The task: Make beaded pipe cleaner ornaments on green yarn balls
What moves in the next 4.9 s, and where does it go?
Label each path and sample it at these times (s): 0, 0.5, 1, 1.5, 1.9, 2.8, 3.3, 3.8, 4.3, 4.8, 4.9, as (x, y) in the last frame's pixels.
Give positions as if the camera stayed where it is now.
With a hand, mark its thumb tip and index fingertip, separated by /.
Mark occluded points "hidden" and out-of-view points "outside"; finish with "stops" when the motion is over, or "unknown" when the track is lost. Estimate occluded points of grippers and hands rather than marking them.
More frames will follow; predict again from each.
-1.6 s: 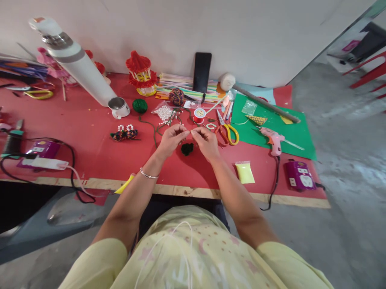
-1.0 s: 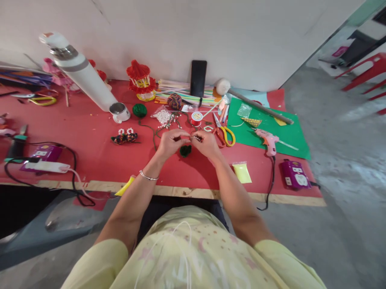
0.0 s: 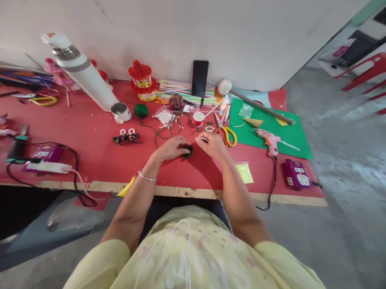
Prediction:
green crocheted yarn piece: (188, 150) (187, 140) (194, 140) (190, 138) (196, 147) (189, 139) (187, 136) (189, 138) (191, 140) stops
white bead ring: (204, 140) (213, 133) (210, 134) (203, 135) (207, 136) (200, 137) (200, 135) stops
left hand: (190, 151)/(191, 146) (187, 145)/(190, 133) (190, 146)/(194, 125) (189, 143)/(194, 123) (193, 152)/(202, 131) (189, 142)/(194, 133) (190, 140)/(190, 133) (193, 143)/(193, 134) (196, 146)/(196, 138) stops
right hand: (198, 139)/(199, 143) (206, 130)/(205, 133) (204, 129)/(201, 129) (198, 131)/(197, 132) (201, 132)/(199, 132) (195, 136)/(194, 135) (196, 136)/(194, 132) (197, 136)/(195, 128) (198, 134)/(197, 126) stops

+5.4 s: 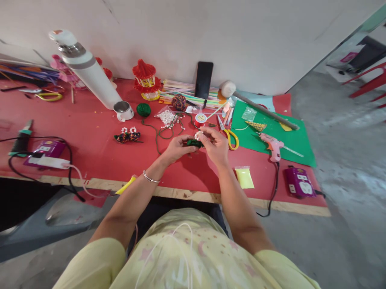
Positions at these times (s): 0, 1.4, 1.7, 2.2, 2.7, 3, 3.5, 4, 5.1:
white bead ring: (198, 136) (202, 141) (198, 151) (187, 157) stops
green-handled crochet hook: hidden hidden (211, 139) (211, 139) (207, 141) (207, 142) (216, 135) (201, 141) (212, 142)
left hand: (197, 149)/(197, 141) (186, 141)/(190, 133) (185, 150)/(190, 141) (178, 138)/(181, 135) (183, 139)/(183, 139) (185, 126)/(183, 127) (185, 153)/(183, 155) (185, 141)/(184, 143) (180, 138)/(185, 133)
right hand: (200, 134)/(200, 129) (196, 140)/(195, 141) (195, 152)/(193, 153) (194, 149)/(193, 149) (210, 137)/(212, 136) (207, 138)/(210, 137) (213, 135)/(213, 134) (201, 142)/(196, 130) (221, 129)/(208, 137)

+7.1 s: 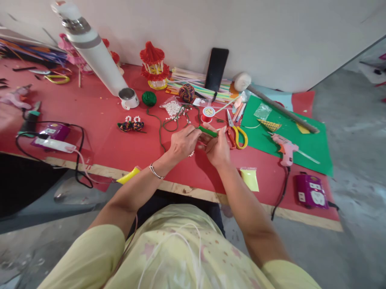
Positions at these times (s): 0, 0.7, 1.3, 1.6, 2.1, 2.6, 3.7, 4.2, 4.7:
green crocheted yarn piece: hidden (194, 135) (195, 133) (192, 131) (190, 127) stops
green-handled crochet hook: (208, 132) (219, 131) (218, 138) (218, 153) (216, 150) (216, 132) (209, 132) stops
left hand: (199, 136)/(201, 137) (177, 122)/(174, 127) (195, 138)/(188, 133) (193, 137)/(189, 132) (193, 133)/(185, 129) (196, 134)/(189, 126) (190, 127)/(193, 128) stops
right hand: (226, 125)/(203, 124) (234, 121)/(218, 129) (228, 121)/(218, 135) (211, 132)/(219, 146) (210, 135)/(217, 146) (223, 126)/(218, 130) (214, 130)/(209, 129) stops

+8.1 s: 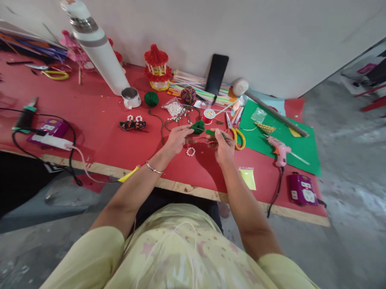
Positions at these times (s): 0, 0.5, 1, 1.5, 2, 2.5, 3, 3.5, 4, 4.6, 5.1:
green crocheted yarn piece: (198, 128) (198, 127) (196, 125) (196, 132) (194, 132) (196, 131) (197, 131) (197, 131) (199, 132) (203, 131) (206, 131)
left hand: (194, 130)/(196, 128) (196, 129)/(196, 126) (194, 128)/(192, 125) (194, 136)/(192, 137) (192, 136)/(196, 131) (193, 132)/(193, 129) (193, 131)/(193, 129) (193, 130)/(194, 128) (194, 131)/(195, 129) (195, 145)/(194, 146) (197, 146)/(191, 146)

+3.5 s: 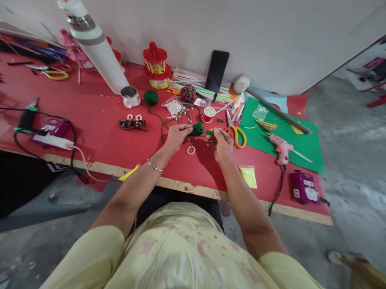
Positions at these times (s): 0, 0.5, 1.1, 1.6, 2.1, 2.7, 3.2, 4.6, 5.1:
green crocheted yarn piece: (197, 129) (199, 130) (203, 129) (206, 129) (206, 132) (203, 132) (201, 127) (194, 121) (195, 122)
white bead ring: (191, 150) (191, 150) (191, 150) (191, 150) (190, 142) (190, 142) (193, 139) hidden hidden
left hand: (193, 129)/(194, 127) (194, 129)/(195, 128) (195, 143)/(194, 144) (197, 145)/(191, 144) (193, 136)/(192, 137) (201, 130)/(196, 136) (201, 131)/(195, 132) (193, 127)/(192, 126) (194, 128)/(193, 127)
right hand: (216, 128)/(211, 131) (216, 127)/(211, 130) (222, 126)/(216, 129) (225, 126)/(219, 130) (225, 126)/(219, 131) (222, 127)/(216, 131) (220, 126)/(214, 129) (220, 127)/(214, 127) (218, 129)/(213, 128)

